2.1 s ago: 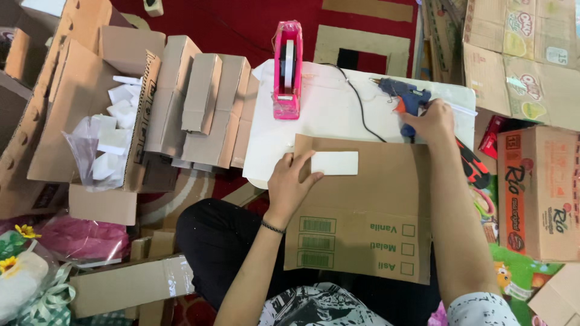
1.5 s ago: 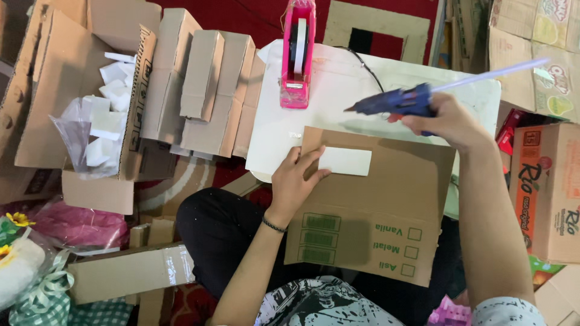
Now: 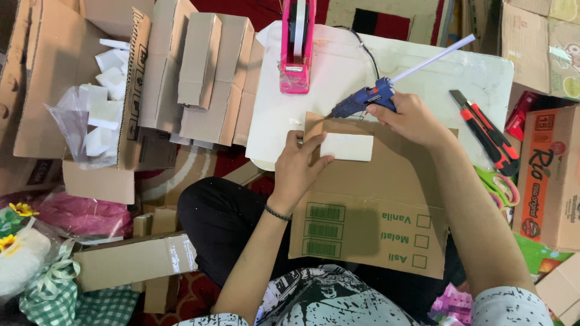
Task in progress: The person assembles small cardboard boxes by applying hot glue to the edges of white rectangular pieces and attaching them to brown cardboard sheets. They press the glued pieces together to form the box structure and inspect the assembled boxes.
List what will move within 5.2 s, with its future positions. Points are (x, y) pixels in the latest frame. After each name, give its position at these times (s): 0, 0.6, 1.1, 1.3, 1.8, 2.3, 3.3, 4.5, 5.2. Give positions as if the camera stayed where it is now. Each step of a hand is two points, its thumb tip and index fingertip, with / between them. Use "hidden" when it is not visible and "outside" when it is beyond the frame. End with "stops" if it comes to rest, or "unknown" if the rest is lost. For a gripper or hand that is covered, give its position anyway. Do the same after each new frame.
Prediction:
blue hot glue gun: (370, 99) (380, 94) (380, 90) (386, 88) (388, 100) (380, 104) (369, 108) (359, 107) (359, 104)
right hand: (371, 106)/(385, 122) (390, 109)/(404, 115) (403, 128)/(397, 113) (405, 129)/(401, 113) (397, 109)/(392, 114) (382, 125)/(390, 124) (369, 118)/(382, 130) (353, 124)/(381, 128) (358, 118)/(381, 125)

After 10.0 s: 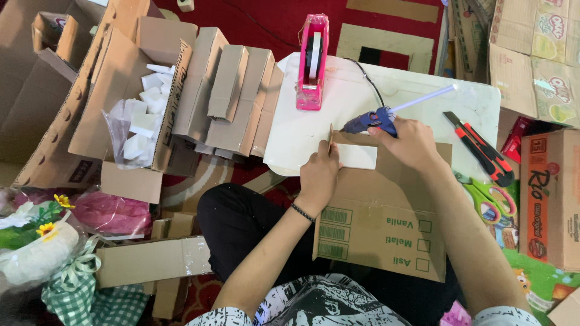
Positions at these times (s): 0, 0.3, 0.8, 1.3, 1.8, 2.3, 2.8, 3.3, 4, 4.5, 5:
right hand: (371, 132)/(394, 140) (370, 132)/(394, 141) (373, 133)/(395, 141) (376, 134)/(400, 141) (373, 134)/(396, 141) (365, 134)/(392, 140) (363, 136)/(391, 141) (365, 131)/(387, 136) (366, 134)/(389, 140) (371, 133)/(394, 137) (384, 135)/(404, 139)

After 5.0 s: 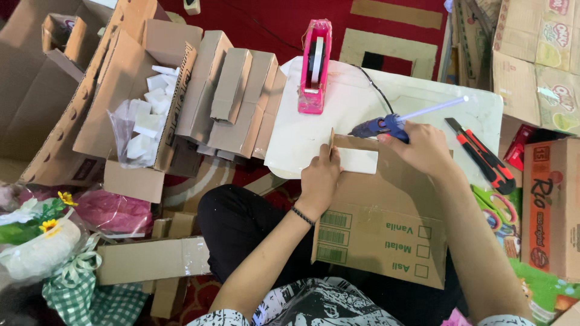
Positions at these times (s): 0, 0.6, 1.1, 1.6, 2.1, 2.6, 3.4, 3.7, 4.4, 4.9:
blue hot glue gun: (382, 127) (380, 127) (383, 127) (387, 129) (392, 129) (393, 127) (395, 128) (400, 131) stops
right hand: (384, 139)/(404, 144) (381, 140)/(401, 143) (383, 139)/(406, 145) (387, 141)/(412, 146) (394, 142)/(415, 148) (391, 137)/(416, 145) (395, 139)/(419, 146) (402, 141)/(426, 148) (404, 135)/(429, 149) (400, 135)/(426, 148)

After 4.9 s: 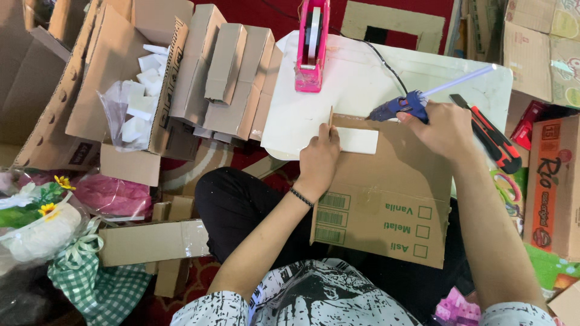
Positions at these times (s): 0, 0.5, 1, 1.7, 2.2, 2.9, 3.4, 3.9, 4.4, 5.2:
blue hot glue gun: (404, 107) (412, 106) (415, 107) (418, 109) (441, 80) (411, 79) stops
brown cardboard sheet with green print: (384, 188) (385, 189) (384, 189) (383, 190) (381, 193) (371, 193) (363, 184) (365, 188) (366, 188) (360, 186)
white rectangular foam piece: (356, 140) (356, 140) (356, 140) (356, 140) (356, 140) (356, 140) (347, 113) (344, 102) (335, 114) (330, 129)
left hand: (337, 147)/(330, 127) (336, 147)/(330, 127) (336, 147)/(331, 127) (336, 149)/(330, 127) (336, 155)/(328, 135) (326, 162)/(319, 139) (316, 158)/(308, 120) (315, 148)/(308, 118) (315, 150)/(309, 119) (311, 155)/(310, 134)
right hand: (402, 114)/(429, 127) (411, 113)/(443, 131) (413, 113)/(444, 130) (414, 117)/(446, 133) (435, 106)/(450, 90) (391, 114)/(411, 93) (370, 132)/(372, 118) (372, 106)/(370, 96) (366, 117)/(363, 109) (351, 134)/(353, 124)

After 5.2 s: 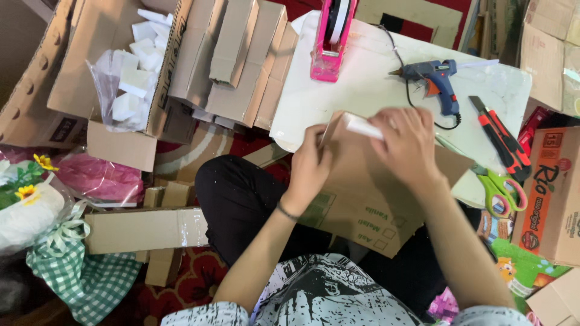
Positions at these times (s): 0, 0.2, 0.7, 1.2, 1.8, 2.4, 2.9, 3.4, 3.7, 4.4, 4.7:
brown cardboard sheet with green print: (376, 186) (388, 197) (414, 191) (420, 191) (421, 189) (429, 188) (433, 184) (435, 180) (433, 187) (438, 180) (433, 175)
white rectangular foam piece: (364, 128) (365, 155) (372, 192) (374, 192) (375, 192) (391, 185) (394, 182) (392, 197) (388, 209) (391, 194) (382, 192)
left hand: (327, 149)/(327, 128) (332, 173)/(327, 134) (361, 229)/(358, 167) (365, 217)/(361, 167) (366, 216)/(359, 169) (376, 204)/(362, 161) (380, 206)/(363, 164) (366, 218)/(359, 163) (364, 226)/(359, 180) (371, 214)/(360, 165) (372, 214)/(360, 169)
right hand: (370, 130)/(373, 120) (368, 170)/(381, 153) (389, 201)/(379, 202) (376, 196)/(377, 201) (378, 195)/(378, 198) (381, 201)/(368, 183) (385, 202)/(369, 183) (400, 231)/(464, 151) (392, 226)/(427, 172) (420, 215)/(456, 180) (409, 189)/(403, 177)

